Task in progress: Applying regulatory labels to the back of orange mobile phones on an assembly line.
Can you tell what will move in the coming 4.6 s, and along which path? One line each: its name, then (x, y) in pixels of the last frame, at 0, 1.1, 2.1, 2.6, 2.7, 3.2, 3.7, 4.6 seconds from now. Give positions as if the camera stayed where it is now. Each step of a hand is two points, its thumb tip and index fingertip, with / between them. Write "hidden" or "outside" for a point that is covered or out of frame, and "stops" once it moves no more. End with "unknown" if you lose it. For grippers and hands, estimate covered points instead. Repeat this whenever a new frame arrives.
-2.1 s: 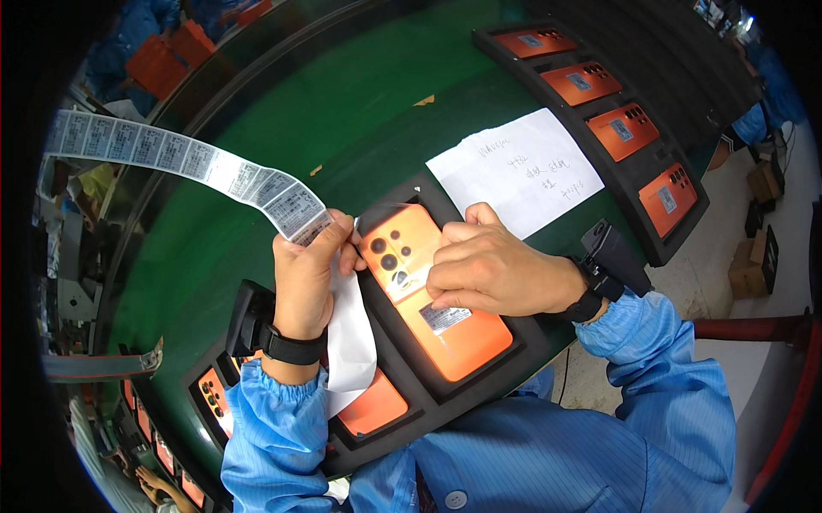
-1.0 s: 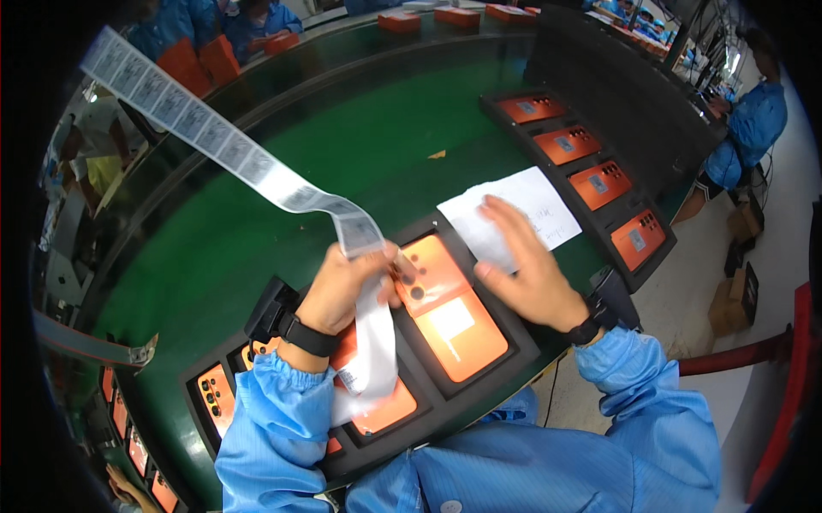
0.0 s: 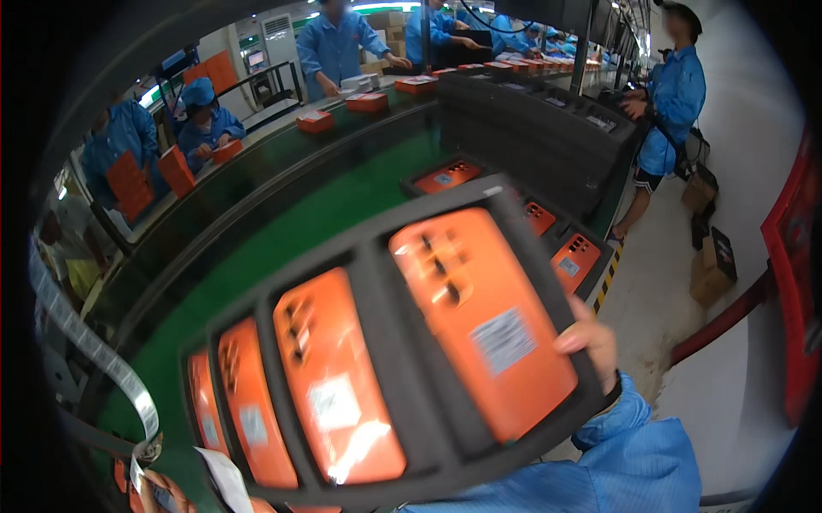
long strip of barcode labels: (113, 366) (157, 364) (175, 474) (170, 509) outside hidden (178, 474) (160, 478)
black foam tray of orange phones: (385, 359) (513, 214) (465, 247) stops
silver regulatory label: (503, 341) (583, 252) hidden hidden hidden hidden hidden hidden
silver regulatory label: hidden hidden outside outside outside (236, 505) (252, 489) (264, 446)
left hand: (138, 481)/(153, 476) (209, 476)/(204, 443) outside/(223, 486) outside/(208, 510) unknown
right hand: (563, 340)/(527, 284) (599, 257)/(606, 242) outside outside outside (242, 497)/(229, 493) (258, 480)/(246, 474) (266, 438)/(263, 433)

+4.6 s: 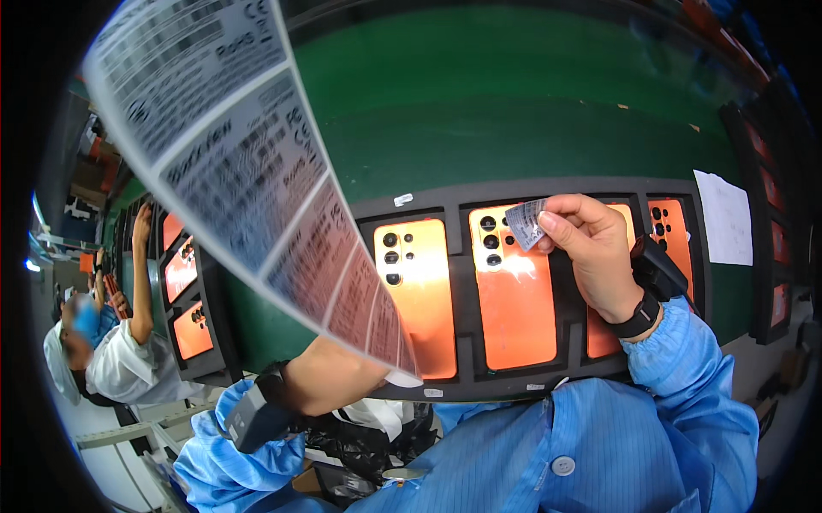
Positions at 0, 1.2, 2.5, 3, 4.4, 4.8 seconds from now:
long strip of barcode labels: (263, 192) (439, 174) (480, 125) (395, 138) (369, 191) (392, 182)
silver regulatory label: (525, 223) (514, 262) (422, 302) (423, 302) hidden hidden
silver regulatory label: hidden hidden hidden hidden (390, 334) (432, 351)
left hand: (378, 371)/(392, 353) (392, 321)/(408, 307) (405, 201)/(404, 198) (406, 198)/(405, 200) (403, 360)/(421, 284) (433, 342)/(463, 287)
right hand: (546, 217)/(537, 207) (521, 250)/(516, 242) (420, 294)/(430, 289) (422, 294)/(429, 288) (425, 358)/(409, 310) (446, 349)/(431, 309)

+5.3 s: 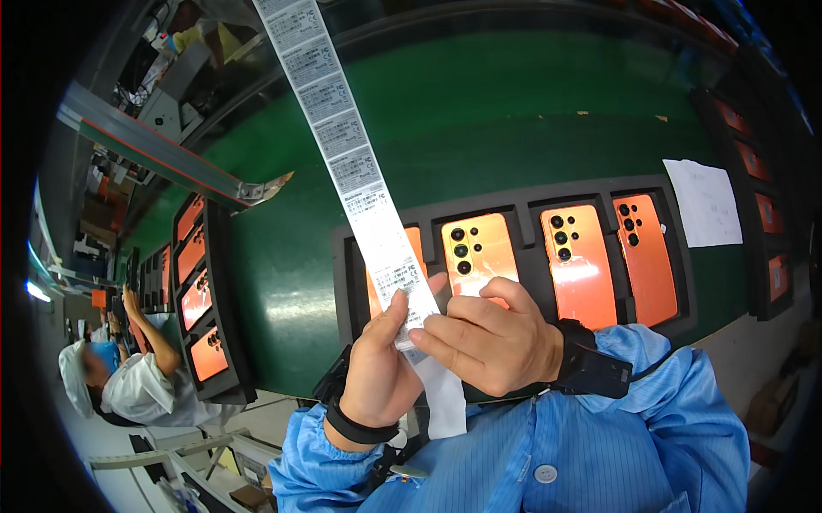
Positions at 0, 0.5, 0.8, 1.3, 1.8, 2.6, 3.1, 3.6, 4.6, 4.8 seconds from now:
long strip of barcode labels: (370, 212) (361, 201) (290, 231) (284, 231) (303, 236) (412, 179) (427, 172) (429, 178) (427, 176) (422, 176)
silver regulatory label: (415, 342) (519, 294) (555, 270) (531, 258) (526, 256) (535, 252) (478, 312) (480, 309) (478, 311) (478, 304)
left hand: (397, 290)/(435, 276) (416, 342)/(428, 303) (450, 375)/(471, 354) (468, 359)/(473, 350) (444, 348)/(450, 350) (474, 317)/(485, 300) (452, 219)/(453, 221) stops
right hand: (449, 344)/(424, 331) (535, 297)/(528, 264) (567, 264)/(573, 247) (550, 247)/(550, 243) (537, 247)/(535, 253) (545, 243)/(543, 248) (482, 304)/(487, 295) (481, 301)/(487, 294) (484, 310)/(485, 298) (483, 314)/(474, 278)

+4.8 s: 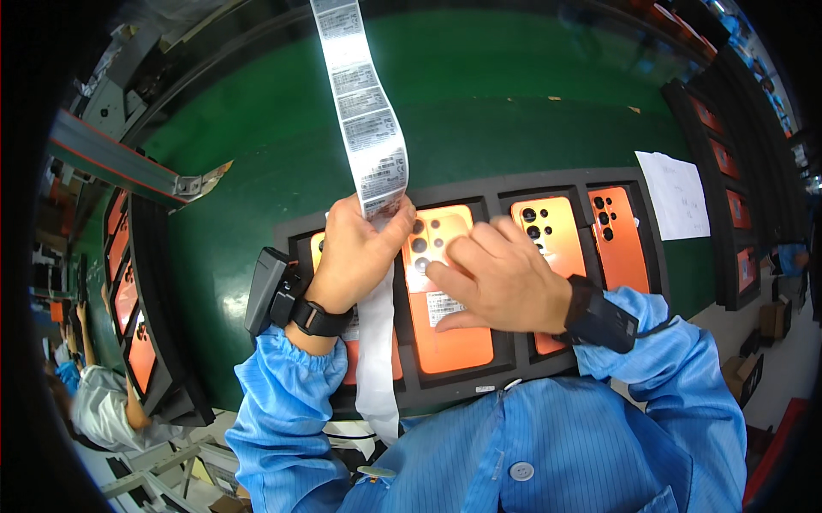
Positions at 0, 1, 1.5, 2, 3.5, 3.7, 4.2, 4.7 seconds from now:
long strip of barcode labels: (379, 164) (422, 178) (406, 155) (436, 137) (341, 247) (338, 263) (526, 88) (439, 104)
silver regulatory label: hidden (440, 317) (474, 321) (484, 317) (583, 231) (587, 229) (579, 260) (543, 288)
left hand: (409, 210)/(409, 213) (458, 343)/(474, 278) (486, 349)/(499, 284) (472, 261)/(510, 250) (524, 347)/(520, 339) (532, 345)/(529, 336) (506, 184)/(506, 187) (511, 171)/(510, 180)
right hand: (450, 317)/(440, 279) (494, 341)/(491, 290) (494, 326)/(489, 284) (526, 328)/(524, 308) (604, 230)/(597, 227) (601, 226)/(593, 225) (587, 251)/(583, 252) (547, 277)/(550, 272)

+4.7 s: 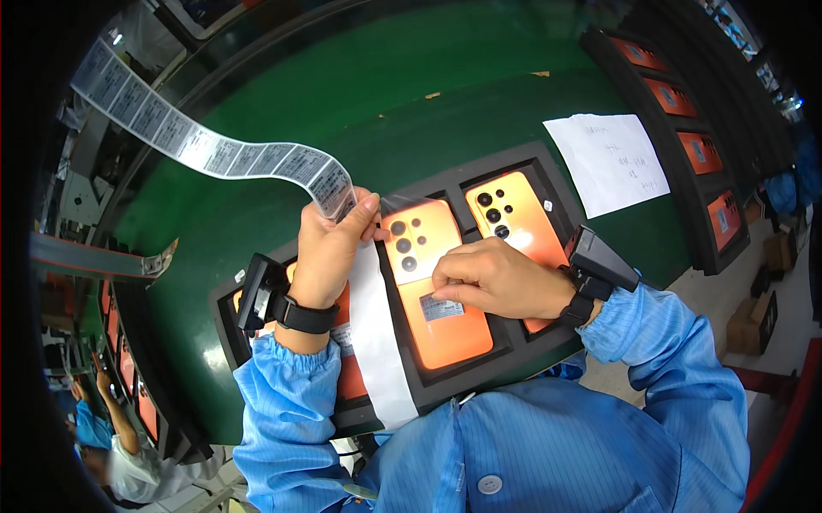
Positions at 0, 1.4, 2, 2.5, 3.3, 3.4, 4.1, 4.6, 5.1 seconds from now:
long strip of barcode labels: (283, 160) (290, 147) (255, 184) (314, 144) (327, 183) (319, 205) (308, 265) (312, 315) (437, 64)
silver regulatory label: hidden hidden (349, 286) (391, 325) (594, 227) (604, 217) (551, 205) (553, 209) (567, 224)
left hand: (373, 196)/(376, 205) (375, 196)/(378, 203) (358, 307)/(384, 251) (365, 277)/(413, 253) (505, 308)/(504, 283) (516, 317)/(514, 301) (540, 321)/(533, 309) (530, 309)/(525, 314) (492, 212)/(492, 226)
right hand: (441, 294)/(446, 286) (431, 297)/(406, 242) (430, 318)/(406, 274) (428, 319)/(401, 305) (608, 230)/(615, 201) (616, 220)/(623, 193) (570, 204)/(563, 198) (567, 206)/(562, 200) (573, 215)/(571, 216)

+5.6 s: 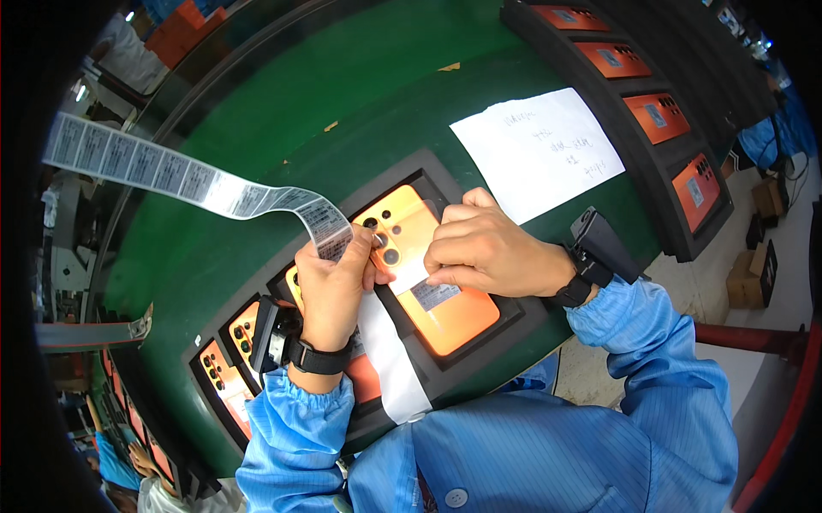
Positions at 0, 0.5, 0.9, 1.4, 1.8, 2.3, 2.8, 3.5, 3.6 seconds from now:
long strip of barcode labels: (263, 199) (266, 183) (266, 182) (266, 188) (260, 192) (239, 200) (249, 144) (56, 296) (57, 277)
left hand: (366, 223)/(376, 243) (358, 227)/(371, 241) (357, 225)/(371, 240) (356, 226)/(368, 239) (354, 229)/(365, 238) (326, 216)/(335, 219) (348, 283)/(368, 276) unknown
right hand: (434, 281)/(444, 271) (432, 279)/(440, 269) (432, 281)/(438, 269) (430, 279)/(439, 271) (434, 282)/(444, 273) (423, 268)/(408, 224) (511, 214)/(486, 138) (312, 482)/(260, 439) (327, 467)/(280, 433)

